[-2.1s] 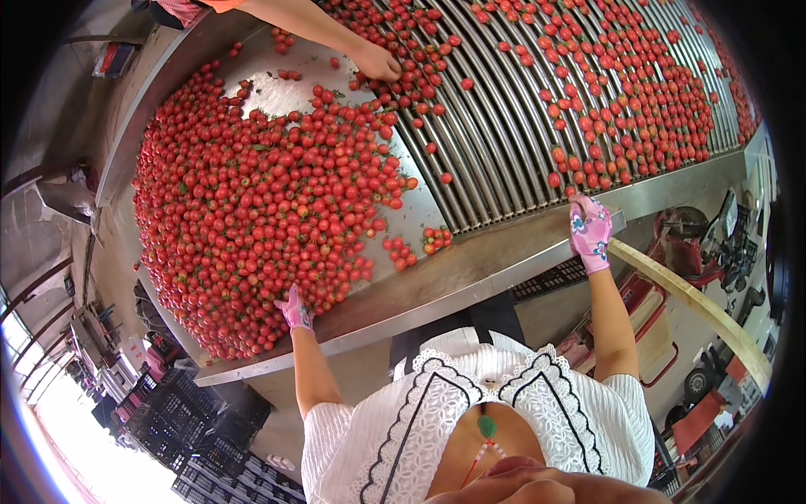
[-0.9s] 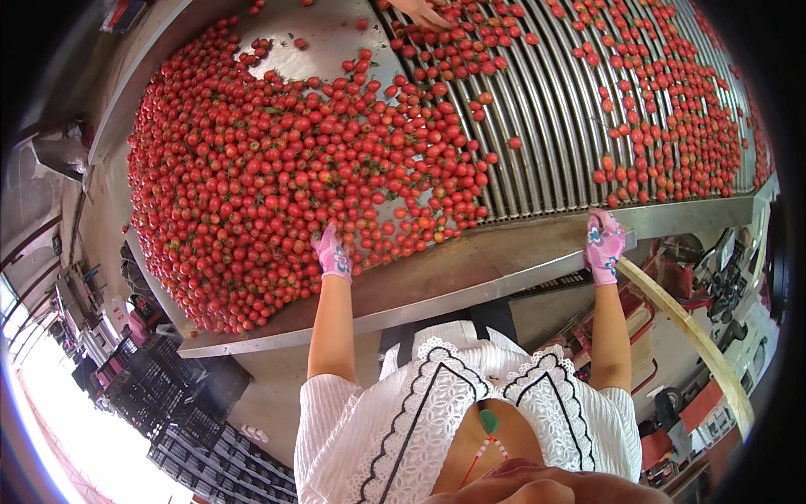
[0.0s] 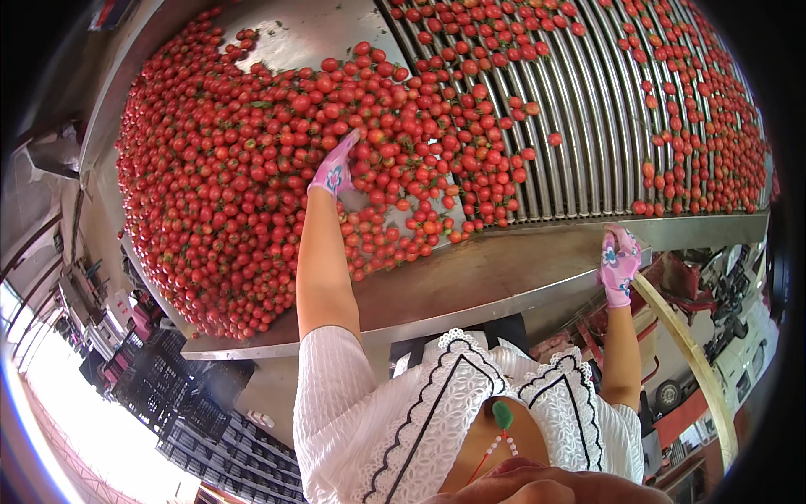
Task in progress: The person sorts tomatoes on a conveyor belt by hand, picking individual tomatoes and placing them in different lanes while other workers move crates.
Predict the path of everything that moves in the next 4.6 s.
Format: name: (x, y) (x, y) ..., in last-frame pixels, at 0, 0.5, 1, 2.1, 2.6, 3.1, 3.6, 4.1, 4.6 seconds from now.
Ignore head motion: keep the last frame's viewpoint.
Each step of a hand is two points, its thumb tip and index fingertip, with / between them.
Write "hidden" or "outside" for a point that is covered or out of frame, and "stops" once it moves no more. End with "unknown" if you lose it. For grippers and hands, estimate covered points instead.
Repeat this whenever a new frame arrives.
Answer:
handful of red tomatoes: hidden hidden hidden hidden (571, 225) (590, 227) (595, 224) (588, 249) (580, 227)
left hand: (333, 152)/(358, 139) (503, 157)/(483, 143) (444, 105)/(415, 82) (521, 132)/(515, 116) (578, 224)/(576, 201) (477, 92)/(461, 73) (553, 113)/(547, 92) (467, 48)/(460, 26) (573, 197)/(579, 174)
right hand: (609, 233)/(608, 227) (606, 234)/(605, 227) (603, 237)/(603, 230) (583, 242)/(585, 236) (587, 211)/(565, 195) (589, 233)/(578, 214) (605, 206)/(582, 192) (598, 243)/(573, 229) (583, 222)/(576, 212)

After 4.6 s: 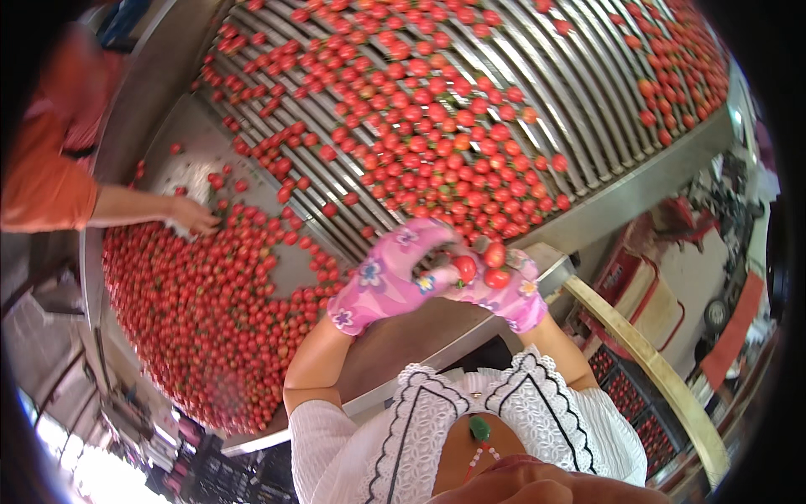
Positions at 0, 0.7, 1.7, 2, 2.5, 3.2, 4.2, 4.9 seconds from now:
handful of red tomatoes: (487, 266) (497, 310) (499, 343) (537, 321) hidden hidden hidden hidden
left hand: (445, 255)/(445, 226) (408, 233)/(417, 218) (478, 246)/(495, 236) (437, 273)/(450, 259) (487, 225)/(497, 212) (471, 191)/(473, 160) (425, 192)/(426, 167) (382, 288)/(384, 263)
right hand: (491, 259)/(477, 254) (517, 305)/(486, 301) (512, 347)/(486, 341) (536, 318)/(531, 309) (490, 324)/(488, 319) (473, 293)/(473, 274) (439, 305)/(432, 286) (433, 299)/(424, 288)

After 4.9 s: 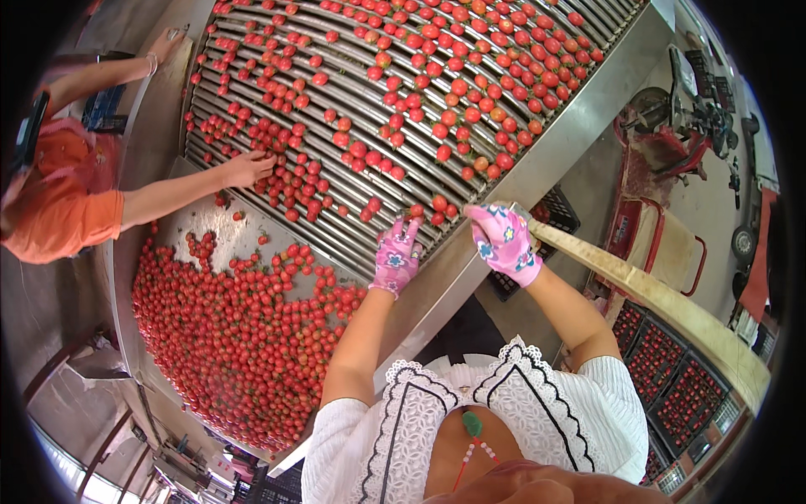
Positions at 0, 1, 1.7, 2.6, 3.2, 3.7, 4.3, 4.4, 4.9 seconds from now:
small red tomato: hidden hidden hidden hidden (358, 96) (403, 173) (437, 282) stops
left hand: (419, 247)/(415, 218) (288, 400)/(292, 394) (296, 372)/(307, 366) (383, 229)/(382, 215) (312, 304)/(308, 300) (315, 266)/(294, 267) (339, 230)/(326, 220) (345, 244)/(332, 237) (381, 253)/(366, 236)
right hand: (479, 224)/(467, 209) (435, 259)/(428, 244) (432, 258)/(430, 253) (423, 264)/(418, 258) (355, 98)/(345, 82) (405, 166)/(400, 163) (433, 279)/(423, 268) stops

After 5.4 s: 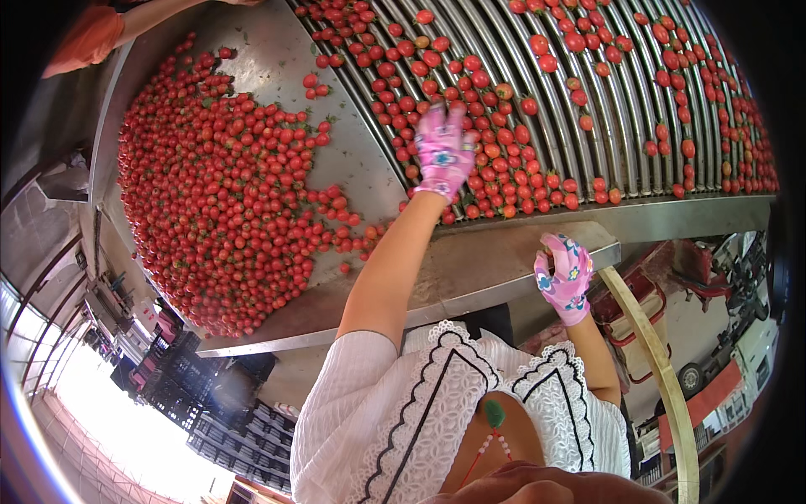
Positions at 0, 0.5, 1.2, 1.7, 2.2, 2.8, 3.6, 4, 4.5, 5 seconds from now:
small red tomato: (550, 261) (546, 262) (545, 259) (552, 249) (552, 239) (558, 278) (563, 323) hidden hidden hidden
left hand: (475, 138)/(464, 110) (413, 93)/(397, 74) (448, 216)/(458, 202) (314, 253)/(307, 252) (399, 205)/(398, 196) (317, 224)/(296, 226) (341, 217)/(326, 210) (428, 210)/(418, 199) (453, 190)/(453, 166) (423, 151)/(417, 143)
right hand: (543, 252)/(546, 238) (541, 255)/(543, 240) (542, 253)/(545, 237) (549, 241)/(552, 226) (546, 232)/(549, 222) (536, 176)/(537, 170) (561, 324)/(562, 312) (568, 252)/(570, 242) (562, 234)/(562, 227) (560, 235)/(559, 228)

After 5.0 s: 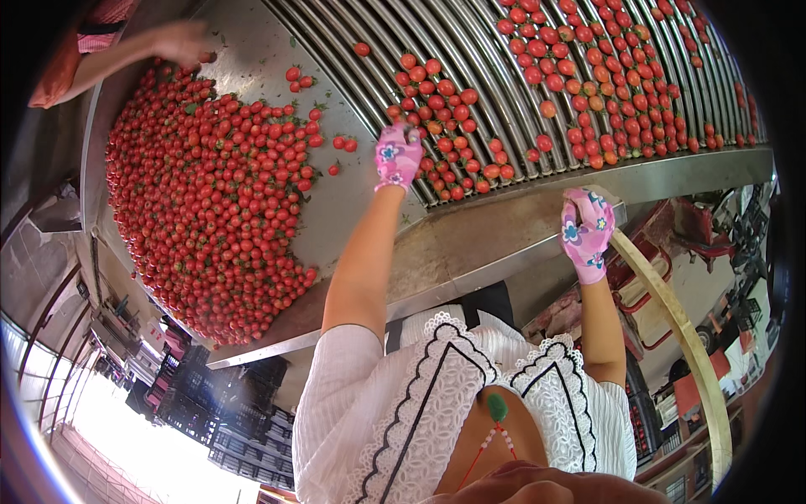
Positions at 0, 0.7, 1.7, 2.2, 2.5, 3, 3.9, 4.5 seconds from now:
pile of red tomatoes: (208, 202) (208, 202) (208, 202) (208, 202) (208, 202) (224, 222) (209, 183) (214, 222)
left hand: (418, 132)/(410, 125) (398, 72)/(398, 68) (461, 129)/(459, 101) (322, 226)/(303, 216) (266, 301)/(253, 304) (225, 334)/(219, 340) (241, 277)/(241, 275) (305, 230)/(305, 217)
right hand: (570, 202)/(569, 194) (568, 204)/(568, 197) (564, 198)/(564, 192) (557, 201)/(556, 194) (497, 193)/(492, 176) (500, 118)/(504, 110) (588, 278)/(586, 269) (455, 283)/(448, 262)

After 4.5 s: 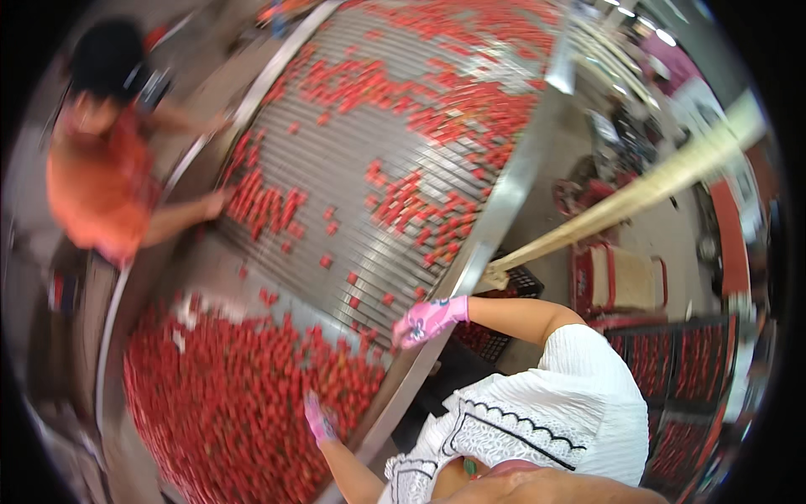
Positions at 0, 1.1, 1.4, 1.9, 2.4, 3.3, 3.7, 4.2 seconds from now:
pile of red tomatoes: (233, 403) (224, 414) (225, 386) (230, 388) (239, 388) (233, 399) stops
left hand: (309, 393)/(305, 390) (289, 426)/(294, 424) (307, 389)/(310, 387) (367, 322)/(351, 323) (421, 335)/(411, 322) (365, 415)/(357, 415) (365, 419)/(360, 416) (367, 423)/(362, 422)
right hand: (406, 348)/(399, 344) (227, 373)/(227, 359) (282, 384)/(280, 371) (353, 295)/(350, 287) (399, 297)/(389, 289) (442, 256)/(436, 249) (394, 297)/(382, 295) (342, 273)/(331, 270)

